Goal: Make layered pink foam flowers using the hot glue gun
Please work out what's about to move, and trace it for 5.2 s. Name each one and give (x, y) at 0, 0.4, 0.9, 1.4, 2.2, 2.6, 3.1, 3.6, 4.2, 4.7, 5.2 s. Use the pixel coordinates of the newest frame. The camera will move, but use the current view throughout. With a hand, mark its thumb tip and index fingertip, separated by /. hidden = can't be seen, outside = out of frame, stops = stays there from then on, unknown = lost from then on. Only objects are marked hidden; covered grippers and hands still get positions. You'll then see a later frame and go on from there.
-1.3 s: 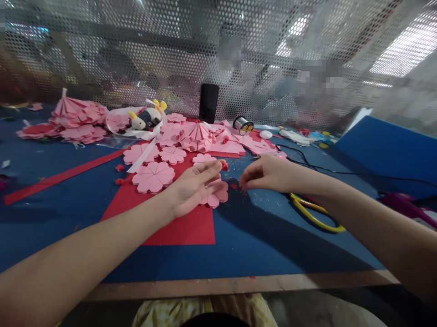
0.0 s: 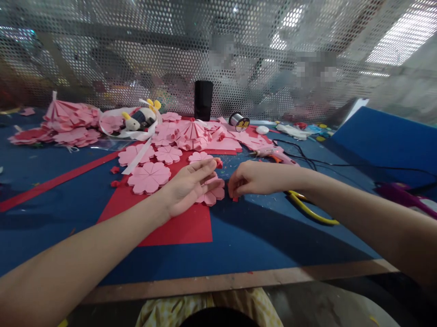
small red foam bud: (218, 163) (218, 163) (219, 163) (220, 163) (229, 174) (230, 174) (217, 160) (212, 157) (215, 162) (212, 158) (213, 157)
small red foam square: (235, 199) (238, 202) (240, 212) stops
left hand: (216, 163)/(219, 162) (217, 162)/(219, 162) (219, 162)/(221, 163) (219, 163)/(218, 165) (229, 173)/(228, 170) (229, 174)/(228, 171) (216, 159)/(215, 162) (210, 156)/(208, 159) (214, 161)/(213, 160) (209, 158)/(209, 160) (210, 157)/(210, 158)
right hand: (236, 196)/(233, 201) (239, 199)/(235, 204) (240, 208)/(240, 207) (250, 205)/(239, 201) (237, 209)/(245, 209) (250, 206)/(245, 208) (233, 202)/(230, 208) (228, 203)/(233, 205) (229, 199)/(229, 205) (228, 204)/(230, 211) (230, 199)/(228, 200)

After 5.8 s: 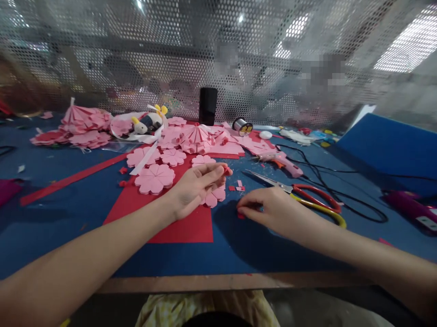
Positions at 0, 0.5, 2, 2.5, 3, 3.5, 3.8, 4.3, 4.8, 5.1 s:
small red foam bud: (227, 170) (217, 197) (243, 212) (244, 214) (247, 215) (246, 214) (244, 203) (236, 192) (232, 196) (236, 199)
small red foam square: (241, 215) (242, 215) (249, 216) (249, 217) (250, 217) hidden hidden hidden hidden hidden
left hand: (227, 167)/(228, 167) (219, 196)/(216, 198) (243, 213)/(247, 211) (242, 215)/(247, 211) (244, 216)/(248, 214) (245, 216)/(248, 216) (242, 204)/(244, 200) (237, 192)/(228, 179) (239, 209)/(234, 188) (238, 207)/(236, 195)
right hand: (243, 208)/(239, 214) (249, 214)/(243, 217) (255, 218)/(248, 221) (254, 217)/(248, 221) (256, 216)/(251, 222) (267, 208)/(258, 208) (282, 186)/(269, 179) (240, 201)/(233, 190) (235, 203)/(232, 198) (238, 205)/(235, 201)

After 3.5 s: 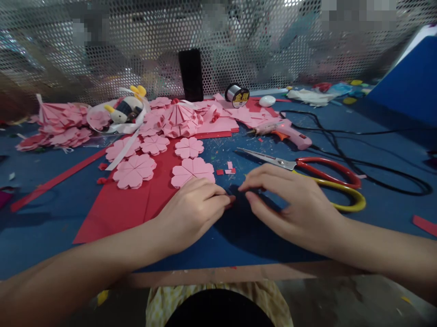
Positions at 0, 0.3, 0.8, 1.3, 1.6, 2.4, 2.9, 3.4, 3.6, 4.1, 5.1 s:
small red foam bud: (230, 202) (227, 190) (213, 179) (210, 184) (214, 187) (212, 179) (212, 179) (214, 176) (211, 178) (212, 178) (214, 184)
left hand: (227, 205)/(234, 203) (224, 191)/(227, 186) (213, 179)/(208, 163) (218, 199)/(213, 174) (216, 196)/(215, 182) (213, 186)/(213, 176) (214, 186)/(212, 179) (214, 183)/(214, 171) (212, 183)/(213, 174) (213, 186)/(210, 177) (213, 191)/(213, 183)
right hand: (252, 195)/(242, 195) (271, 165)/(255, 157) (215, 189)/(209, 176) (211, 192)/(212, 185) (214, 194)/(215, 189) (214, 180)/(218, 176) (222, 181)/(214, 183) (223, 177)/(220, 178) (218, 183)/(216, 179) (223, 181)/(214, 182) (223, 185)/(218, 188)

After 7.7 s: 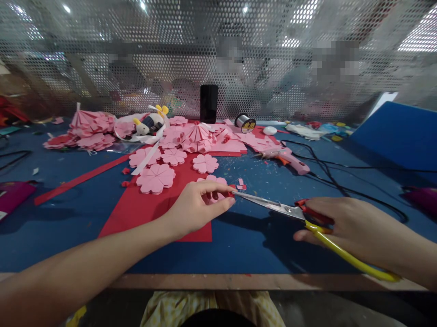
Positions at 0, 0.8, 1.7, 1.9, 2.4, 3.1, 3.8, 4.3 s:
small red foam bud: (231, 190) (233, 190) (232, 197) (233, 201) (232, 198) (230, 192) (232, 200) hidden
left hand: (235, 201)/(236, 195) (234, 198)/(236, 194) (235, 202)/(234, 195) (235, 207)/(234, 199) (232, 199)/(236, 193) (231, 193)/(232, 190) (238, 206)/(235, 194) (239, 205)/(235, 204)

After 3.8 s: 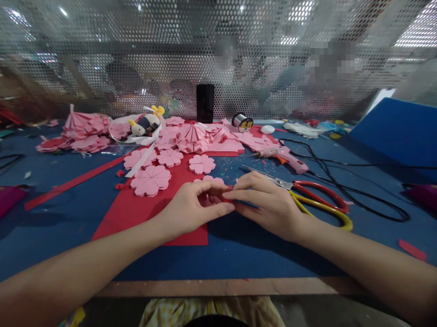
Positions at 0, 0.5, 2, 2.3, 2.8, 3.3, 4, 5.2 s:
small red foam bud: (229, 201) hidden hidden hidden (213, 207) (199, 217) (179, 232) (179, 232)
left hand: (234, 207)/(231, 195) (235, 207)/(231, 205) (232, 212)/(228, 207) (233, 212)/(229, 208) (218, 215)/(218, 212) (161, 215)/(184, 214) (203, 184)/(195, 193) (207, 187)/(195, 191)
right hand: (233, 203)/(222, 198) (233, 206)/(222, 202) (233, 209)/(225, 205) (232, 209)/(224, 205) (227, 214)/(226, 194) (226, 220)/(209, 204) (248, 177)/(244, 181) (247, 183)/(246, 186)

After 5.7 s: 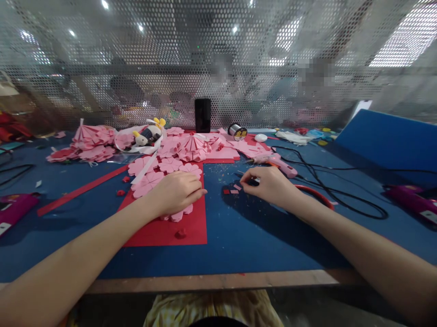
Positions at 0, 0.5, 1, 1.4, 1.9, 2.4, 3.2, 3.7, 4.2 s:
tiny red foam scrap: (241, 183) (238, 181) (235, 182) (228, 192) (224, 206) hidden hidden hidden hidden
left hand: (205, 192)/(197, 195) (205, 192)/(197, 194) (206, 190)/(200, 194) (225, 199)/(227, 197) (227, 202)/(223, 206) (304, 301)/(320, 297) (202, 161)/(193, 133) (220, 155)/(223, 150) unknown
right hand: (245, 185)/(243, 187) (244, 183)/(238, 181) (237, 186)/(236, 183) (234, 191)/(241, 189) (254, 172)/(253, 173) (263, 152)/(261, 158) (265, 150)/(263, 158) (268, 149)/(266, 157) (264, 151)/(262, 158)

